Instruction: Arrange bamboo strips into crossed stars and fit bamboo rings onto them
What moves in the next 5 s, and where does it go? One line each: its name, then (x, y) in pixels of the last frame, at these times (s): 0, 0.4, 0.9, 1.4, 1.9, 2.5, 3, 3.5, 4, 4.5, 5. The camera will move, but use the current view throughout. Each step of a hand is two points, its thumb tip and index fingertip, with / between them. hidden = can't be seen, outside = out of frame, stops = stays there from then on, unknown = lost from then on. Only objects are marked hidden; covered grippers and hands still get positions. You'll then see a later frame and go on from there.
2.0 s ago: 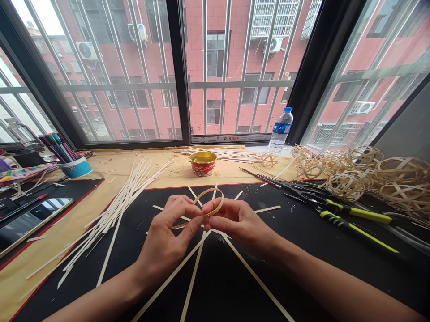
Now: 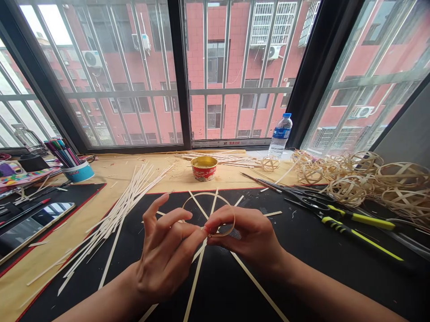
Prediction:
bamboo strip ring: (209, 215) (210, 213) (208, 209) (208, 209) (208, 209) (208, 210) (209, 209) (207, 209) (205, 207) (204, 206) (203, 204)
left hand: (190, 235)/(207, 237) (190, 234)/(207, 237) (194, 227)/(206, 232) (196, 227)/(205, 234) (196, 223)/(206, 230) (197, 225)/(207, 233) (196, 225)/(208, 233) (198, 224)/(209, 230) (201, 222)/(207, 227) (202, 222)/(207, 229) (199, 218)/(204, 223)
right hand: (206, 242)/(205, 236) (206, 241)/(209, 239) (207, 234)/(209, 234) (207, 231)/(210, 234) (206, 234)/(207, 224) (209, 234)/(210, 230) (208, 236)/(211, 231) (207, 235)/(211, 231) (207, 231)/(210, 226) (205, 226)/(209, 225) (206, 230)/(204, 220)

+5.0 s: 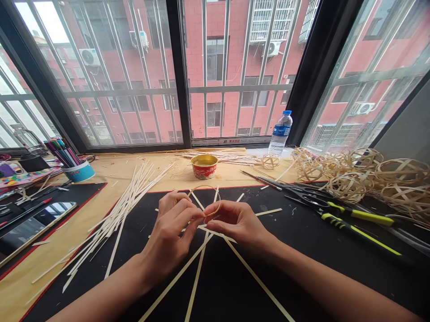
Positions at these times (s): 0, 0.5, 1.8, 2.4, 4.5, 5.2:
bamboo strip ring: (204, 201) (207, 203) (208, 201) (194, 187) (121, 160) (146, 170)
left hand: (200, 216)/(205, 221) (201, 218)/(207, 214) (197, 213)/(207, 218) (189, 200)/(193, 202) (124, 161)/(122, 160) unknown
right hand: (207, 227)/(205, 217) (210, 218)/(210, 216) (215, 215)/(215, 217) (232, 204)/(225, 199) (303, 211)/(291, 212) (195, 188)/(194, 188)

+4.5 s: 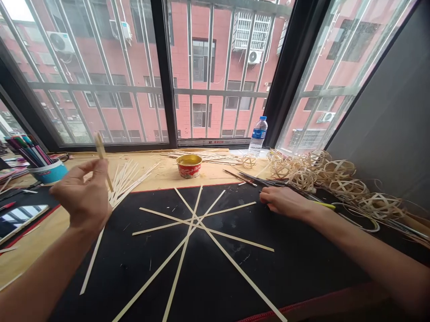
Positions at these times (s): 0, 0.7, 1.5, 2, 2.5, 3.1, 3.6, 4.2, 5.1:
bamboo strip ring: (103, 161) (130, 170) (158, 180) (177, 192) (179, 195) (179, 194) (179, 193) (182, 193) (183, 196)
right hand: (271, 204)/(263, 205) (179, 187)/(179, 187) (186, 181)/(188, 189) (186, 197)/(187, 202) (184, 199)/(187, 203) (181, 205)/(185, 208) (180, 209)/(183, 209) (186, 209)/(183, 212) (189, 209)/(187, 215)

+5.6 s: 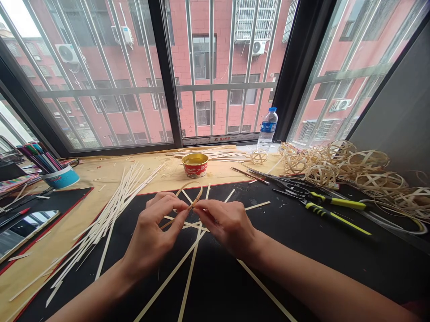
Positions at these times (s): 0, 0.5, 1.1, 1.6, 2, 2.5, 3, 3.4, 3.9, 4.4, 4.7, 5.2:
bamboo strip ring: (187, 199) (189, 199) (189, 199) (191, 201) (191, 201) (185, 195) (189, 192) (189, 194) (176, 189) (189, 195) (190, 195) (191, 207)
left hand: (188, 211)/(190, 215) (190, 212)/(192, 216) (188, 213)/(192, 218) (189, 214)/(191, 220) (190, 214)/(191, 221) (185, 208)/(188, 210) (186, 210)/(191, 212) (189, 212)/(194, 214) (177, 205)/(184, 205) (183, 212)/(189, 215) (183, 213)/(191, 215) (179, 212)/(192, 213)
right hand: (198, 211)/(194, 213) (196, 214)/(191, 218) (197, 212)/(196, 218) (198, 216)/(199, 225) (200, 222)/(194, 219) (196, 211)/(190, 208) (187, 211)/(187, 207) (187, 211)/(186, 207) (185, 210)/(183, 210) (188, 211)/(188, 214) (187, 214)/(186, 214) (184, 213)/(189, 220)

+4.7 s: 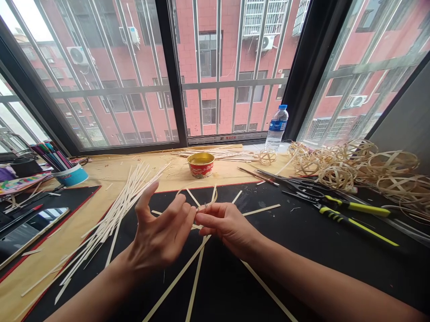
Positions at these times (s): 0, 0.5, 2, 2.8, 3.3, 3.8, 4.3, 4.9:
bamboo strip ring: (197, 197) (198, 209) (198, 205) (192, 208) (193, 207) (194, 210) (195, 204) (196, 199)
left hand: (190, 216)/(198, 217) (186, 215)/(199, 216) (189, 219)/(197, 229) (190, 214)/(193, 220) (191, 215)/(193, 221) (190, 220)/(191, 229) (189, 214)/(195, 206) (183, 207)/(194, 214)
right hand: (194, 217)/(193, 217) (191, 216)/(196, 223) (198, 217)/(204, 222) (203, 213)/(198, 210) (201, 217)/(196, 213) (200, 219)/(203, 221) (202, 216)/(205, 218) (202, 216)/(200, 211)

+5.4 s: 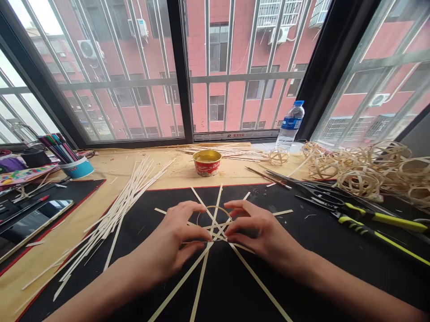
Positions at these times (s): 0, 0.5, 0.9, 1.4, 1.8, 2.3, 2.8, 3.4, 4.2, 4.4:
bamboo strip ring: (214, 223) (216, 232) stops
left hand: (200, 242)/(213, 245) (199, 246)/(215, 225) (198, 245)/(211, 212) (200, 252)/(211, 213) (201, 249)/(212, 214) (201, 250)/(212, 219) (202, 250)/(212, 214) (201, 251)/(210, 212) (200, 252)/(209, 210) (202, 255)/(211, 210)
right hand: (227, 236)/(226, 240) (233, 240)/(224, 224) (234, 235)/(225, 218) (236, 234)/(220, 214) (237, 229)/(221, 217) (238, 230)/(232, 239) (237, 230)/(225, 225) (238, 230)/(223, 216) stops

